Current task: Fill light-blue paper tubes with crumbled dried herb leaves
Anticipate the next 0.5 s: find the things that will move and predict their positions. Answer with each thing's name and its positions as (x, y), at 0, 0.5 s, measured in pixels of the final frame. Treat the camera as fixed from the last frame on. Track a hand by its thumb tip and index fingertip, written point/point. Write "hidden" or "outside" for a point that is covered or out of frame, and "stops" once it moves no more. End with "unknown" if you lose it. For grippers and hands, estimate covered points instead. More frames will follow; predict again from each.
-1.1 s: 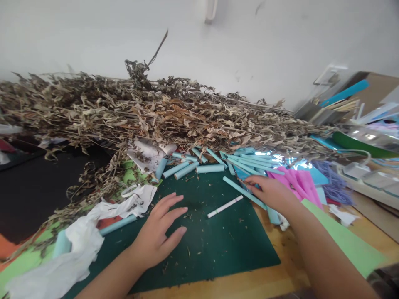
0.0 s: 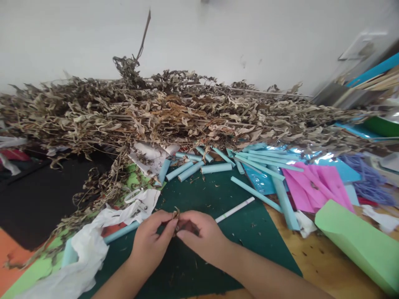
dried herb leaf: (176, 217) (178, 227)

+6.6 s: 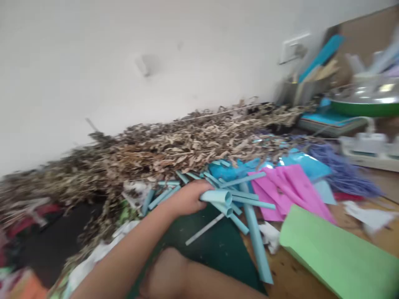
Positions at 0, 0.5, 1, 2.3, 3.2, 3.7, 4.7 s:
large bundle of dried herb stalks: (143, 154) (143, 154) (143, 154) (143, 154) (143, 154) (117, 170) (114, 171)
short light-blue paper tube: (215, 197) (142, 248) (150, 262) (152, 241) stops
short light-blue paper tube: (221, 208) (143, 243) (158, 256) (168, 257) (168, 260) (168, 256) (168, 256)
left hand: (204, 202)/(215, 197) (149, 241)/(143, 233) (156, 255)/(161, 249) outside/(133, 277) outside outside (63, 251)/(69, 225)

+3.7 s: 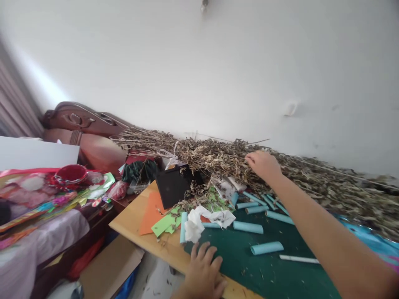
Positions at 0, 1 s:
large bundle of dried herb stalks: (240, 164) (232, 165)
left hand: (226, 284)/(222, 260) (226, 196)/(224, 183)
right hand: (247, 161)/(249, 160) (237, 157)/(242, 159)

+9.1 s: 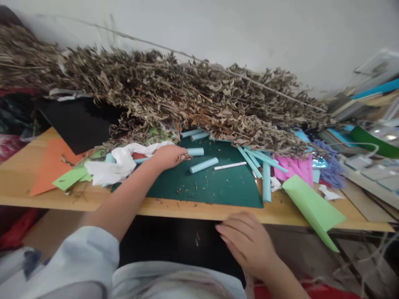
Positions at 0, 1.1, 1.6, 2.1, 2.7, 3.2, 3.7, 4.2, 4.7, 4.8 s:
pinch of dried herb leaves: (183, 157) (184, 159) (189, 149) hidden hidden hidden hidden (213, 138) (203, 138) (201, 140)
left hand: (187, 159)/(185, 159) (183, 160)/(179, 163) (180, 149)/(179, 160) (184, 152)/(179, 162) (171, 140)/(166, 155) (153, 132)/(144, 120) (164, 117)/(157, 128) (186, 141)/(187, 138) (193, 141)/(191, 141) (196, 140)/(197, 141)
right hand: (213, 220)/(207, 216) (185, 154)/(180, 154) (194, 145)/(192, 147) (180, 157)/(180, 149) (197, 144)/(198, 151) (209, 136)/(203, 134) (213, 137)/(206, 131) (211, 139)/(208, 131) (204, 141)/(201, 137) (204, 142)/(202, 137)

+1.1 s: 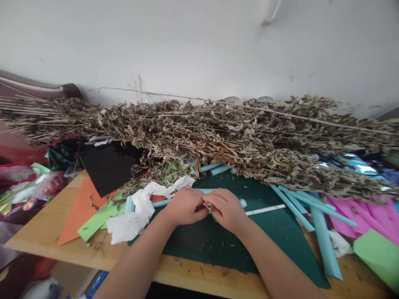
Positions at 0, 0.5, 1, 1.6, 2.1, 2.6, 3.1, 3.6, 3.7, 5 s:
pinch of dried herb leaves: (208, 206) (212, 195) hidden hidden hidden hidden (240, 180) (228, 179) (225, 179) (214, 180)
left hand: (207, 207)/(201, 209) (203, 196)/(201, 207) (207, 199)/(202, 209) (192, 188)/(187, 205) (173, 172)/(164, 160) (184, 156)/(176, 166) (207, 178)/(208, 173) (215, 178)/(213, 177) (219, 180)/(220, 180) (215, 181)/(215, 177)
right hand: (209, 203)/(202, 202) (218, 190)/(216, 192) (203, 204)/(201, 193) (221, 188)/(223, 194) (234, 176)/(227, 172) (241, 179)/(231, 172) (237, 181)/(233, 173) (229, 183)/(225, 178) (229, 183)/(226, 177) (221, 184)/(214, 175)

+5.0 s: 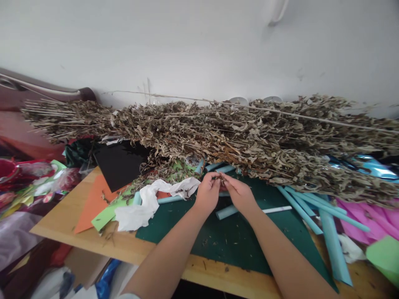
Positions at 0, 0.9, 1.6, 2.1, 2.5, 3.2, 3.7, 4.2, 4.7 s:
pinch of dried herb leaves: (218, 179) (217, 179) (224, 184) (222, 183) (220, 183) (225, 179) (229, 184) stops
left hand: (219, 180)/(220, 176) (217, 182)/(219, 181) (222, 188)/(226, 190) (226, 188)/(226, 181) (220, 183)/(224, 183) (227, 188)/(227, 178) (230, 191)/(232, 178) (230, 191)/(234, 181) (228, 188)/(230, 184)
right hand: (225, 183)/(219, 174) (224, 185)/(218, 177) (228, 184)/(227, 186) (228, 182)/(228, 188) (223, 185)/(222, 185) (227, 180)/(227, 185) (232, 179)/(233, 187) (230, 183)/(232, 190) (230, 182)/(231, 189)

